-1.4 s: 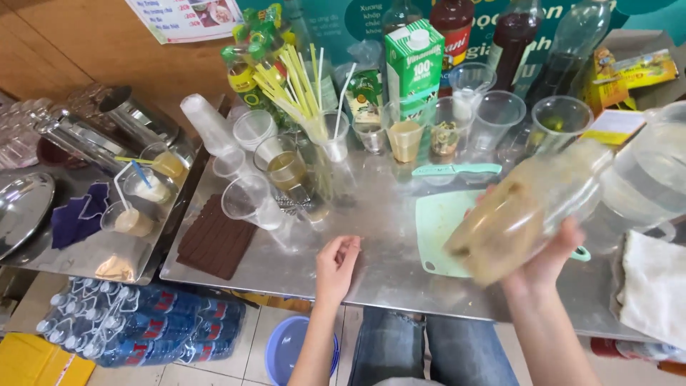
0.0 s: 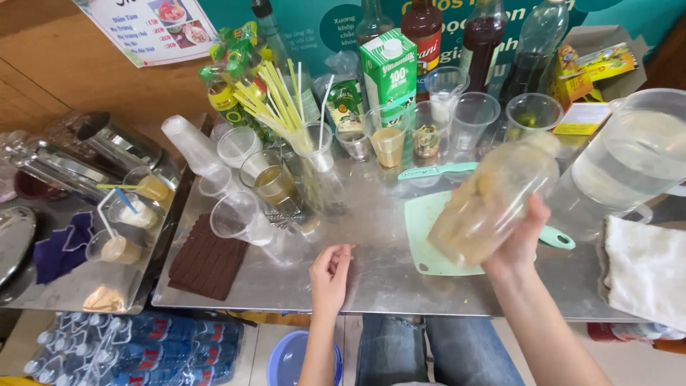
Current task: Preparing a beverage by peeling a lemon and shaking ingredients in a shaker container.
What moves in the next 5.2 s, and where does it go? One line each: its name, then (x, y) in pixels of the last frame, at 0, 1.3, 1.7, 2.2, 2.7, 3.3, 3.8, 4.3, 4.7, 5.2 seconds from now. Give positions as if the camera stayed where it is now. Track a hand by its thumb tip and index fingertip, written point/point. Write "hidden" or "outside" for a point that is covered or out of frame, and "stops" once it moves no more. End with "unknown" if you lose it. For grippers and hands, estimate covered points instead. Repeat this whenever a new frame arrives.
clear plastic cocktail shaker: (495, 204) (308, 230) (317, 224) (396, 265) (379, 241) (363, 242) (364, 262) (369, 278) (359, 264) (354, 252)
left hand: (347, 247)/(352, 247) (306, 247)/(313, 208) (306, 219)/(323, 205) (390, 278)/(392, 275) (367, 241)/(394, 233) (345, 244)/(368, 228) (329, 264)/(360, 238) (342, 285)/(389, 257) (331, 275)/(370, 245) (329, 248)/(365, 231)
right hand: (538, 188)/(486, 168) (503, 252)/(501, 220) (490, 248)/(495, 222) (532, 240)/(528, 227) (528, 244)/(519, 237) (524, 241)/(518, 236) (522, 241)/(515, 237) (521, 242)/(513, 239) stops

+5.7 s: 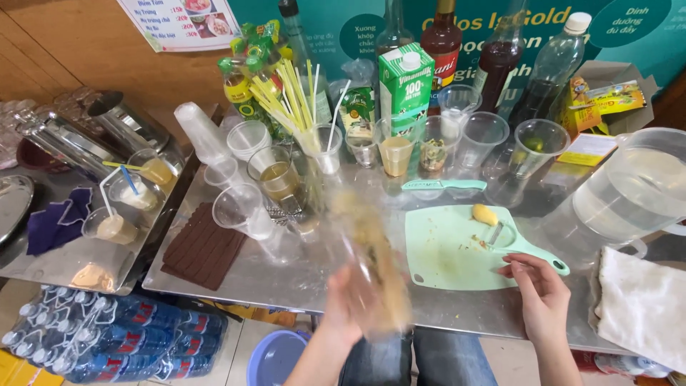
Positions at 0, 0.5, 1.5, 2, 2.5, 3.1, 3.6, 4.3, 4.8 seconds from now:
clear plastic cocktail shaker: (368, 263) (357, 250) (350, 248) (366, 267) (334, 240) (346, 232) (340, 234) (349, 247) (343, 244)
left hand: (339, 274)/(382, 249) (344, 256)/(358, 238) (324, 244)/(365, 233) (343, 267)/(382, 252) (306, 232)/(341, 223) (325, 235)/(350, 211) (320, 232)/(339, 214) (332, 251)/(350, 238) (320, 259)/(350, 229)

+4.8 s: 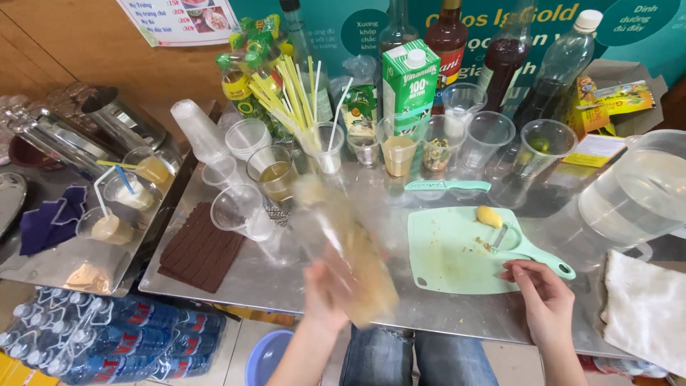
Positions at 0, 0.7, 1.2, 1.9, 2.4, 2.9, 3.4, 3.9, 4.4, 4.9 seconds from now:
clear plastic cocktail shaker: (345, 249) (334, 241) (362, 250) (358, 246) (352, 237) (365, 252) (372, 266) (369, 254) (363, 239) (359, 226)
left hand: (321, 265)/(352, 233) (353, 267)/(325, 234) (345, 258)/(381, 237) (332, 241)/(363, 228) (328, 230)/(360, 220) (342, 247)/(371, 227) (361, 262)/(373, 234) (344, 237)/(367, 223) (340, 218)/(351, 208) (324, 200)/(356, 192)

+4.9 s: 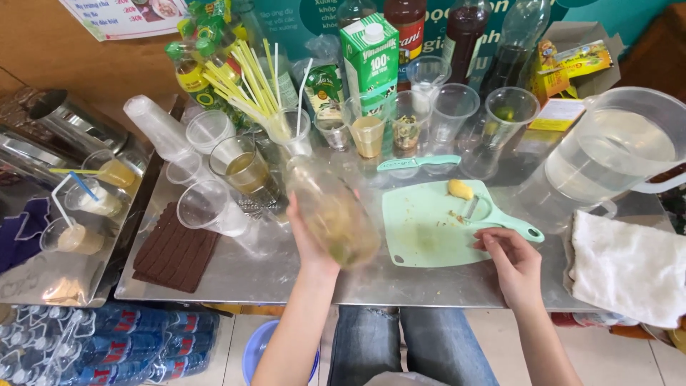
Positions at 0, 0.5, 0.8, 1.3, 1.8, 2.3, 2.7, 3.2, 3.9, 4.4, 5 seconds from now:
clear plastic cocktail shaker: (332, 211) (331, 215) (363, 245) (371, 249) (340, 213) (403, 250) (450, 193) (473, 219) (447, 230) (454, 211) (449, 220)
left hand: (293, 188)/(327, 177) (287, 200)/(315, 182) (335, 222)/(357, 219) (353, 223)/(354, 204) (305, 191)/(331, 178) (430, 266)/(377, 199) (328, 233)/(328, 194) (317, 237)/(315, 226) (322, 240)/(324, 231) stops
right hand: (488, 239)/(480, 234) (487, 238)/(481, 233) (487, 238)/(480, 233) (487, 238)/(479, 232) (486, 238)/(481, 232) (396, 277)/(427, 192) (481, 171)/(449, 156) (505, 215)/(466, 173) (473, 226)/(429, 190) (489, 198)/(452, 176) (486, 228)/(443, 178)

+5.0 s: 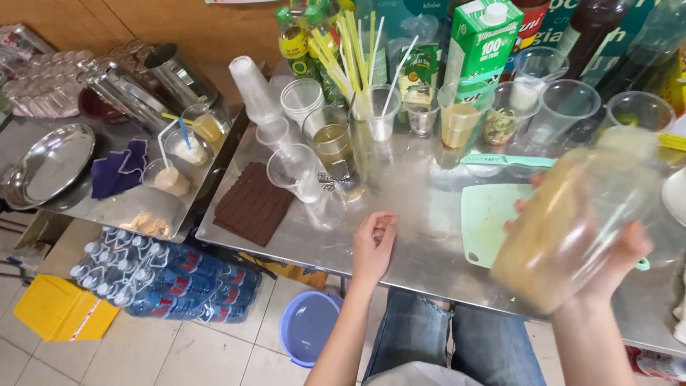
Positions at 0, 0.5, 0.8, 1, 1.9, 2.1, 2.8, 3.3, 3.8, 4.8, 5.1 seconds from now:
clear plastic cocktail shaker: (576, 220) (580, 218) (573, 210) (554, 216) (550, 198) (540, 205) (507, 206) (536, 197) (488, 210) (496, 204) (497, 202)
right hand: (633, 234)/(570, 176) (643, 218)/(563, 174) (632, 204)/(557, 164) (599, 234)/(538, 168) (616, 190)/(529, 158) (579, 219)/(556, 153) (550, 203)/(522, 203) (596, 176)/(524, 157) (522, 181)/(476, 173) (490, 220)/(502, 205) (530, 189)/(494, 186)

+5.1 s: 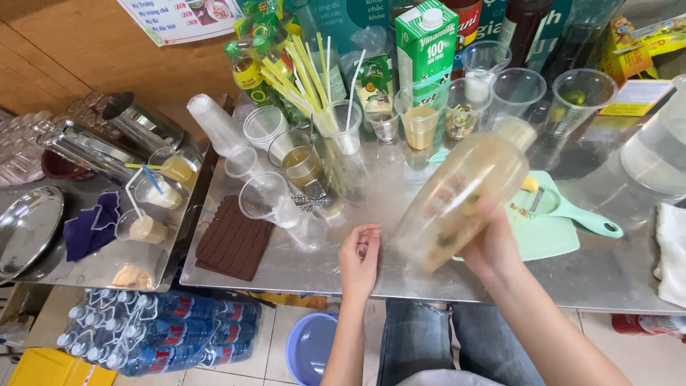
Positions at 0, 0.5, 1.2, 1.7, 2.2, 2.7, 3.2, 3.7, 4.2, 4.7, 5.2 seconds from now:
clear plastic cocktail shaker: (463, 196) (454, 201) (475, 186) (455, 198) (469, 190) (472, 190) (468, 194) (463, 191) (434, 199) (416, 208) (410, 213)
right hand: (490, 179)/(458, 181) (438, 211)/(455, 175) (519, 154)/(474, 147) (448, 201)/(467, 153) (503, 169)/(468, 160) (515, 160)/(463, 153) (491, 187)/(479, 152) (487, 174)/(462, 163) (418, 228)/(470, 161) (397, 236)/(440, 170) (396, 250)/(432, 177)

